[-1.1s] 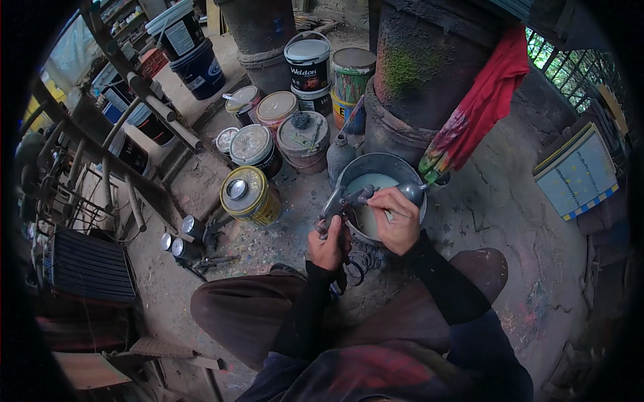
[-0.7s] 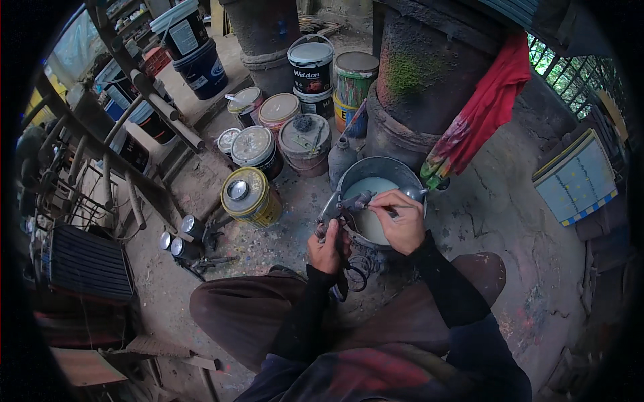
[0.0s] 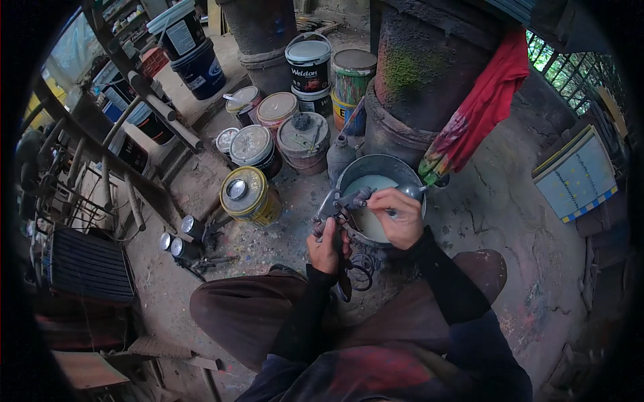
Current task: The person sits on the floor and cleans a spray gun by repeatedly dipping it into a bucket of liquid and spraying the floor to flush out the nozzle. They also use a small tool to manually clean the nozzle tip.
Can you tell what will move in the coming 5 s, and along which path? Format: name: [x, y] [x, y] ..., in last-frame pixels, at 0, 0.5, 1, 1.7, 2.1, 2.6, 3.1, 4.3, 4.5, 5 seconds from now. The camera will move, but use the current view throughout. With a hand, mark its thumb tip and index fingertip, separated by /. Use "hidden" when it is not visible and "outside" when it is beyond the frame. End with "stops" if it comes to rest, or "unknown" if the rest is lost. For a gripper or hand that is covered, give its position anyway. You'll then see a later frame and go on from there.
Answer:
metal spray gun: [334, 206] [334, 205] [336, 202] [335, 204] [335, 204] [335, 206] [333, 205] [363, 222] stops
thin cleaning tool: [376, 206] [380, 201] [383, 201] [384, 203] [386, 204] [388, 206] [394, 199] hidden hidden hidden
left hand: [331, 219]/[343, 222] [331, 218]/[341, 221] [334, 218]/[344, 223] [333, 221]/[343, 225] [334, 220]/[344, 225] [336, 220]/[345, 224] [339, 219]/[341, 222] [352, 239]/[355, 223] stops
right hand: [375, 206]/[376, 205] [377, 204]/[377, 203] [381, 201]/[381, 201] [380, 206]/[381, 206] [382, 207]/[381, 207] [378, 207]/[379, 205] [387, 198]/[387, 197] [368, 198]/[362, 194] [368, 199]/[363, 195] [371, 194]/[367, 194]

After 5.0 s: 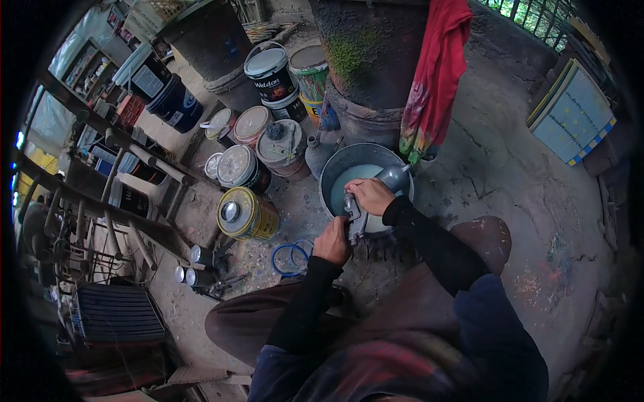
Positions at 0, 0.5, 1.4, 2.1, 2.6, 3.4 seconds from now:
metal spray gun: [353, 214] [298, 204] [309, 205] stops
thin cleaning tool: hidden [373, 173] [353, 197] hidden hidden hidden
left hand: [347, 236]/[344, 219] [307, 216]/[310, 210] [319, 215]/[322, 209] [319, 214]/[324, 211] [316, 217]/[325, 211] [315, 219]/[319, 214]
right hand: [352, 187]/[350, 187] [359, 172]/[351, 170] [351, 199]/[345, 195] [349, 196]/[344, 193] [346, 200]/[339, 197] [355, 192]/[351, 192]

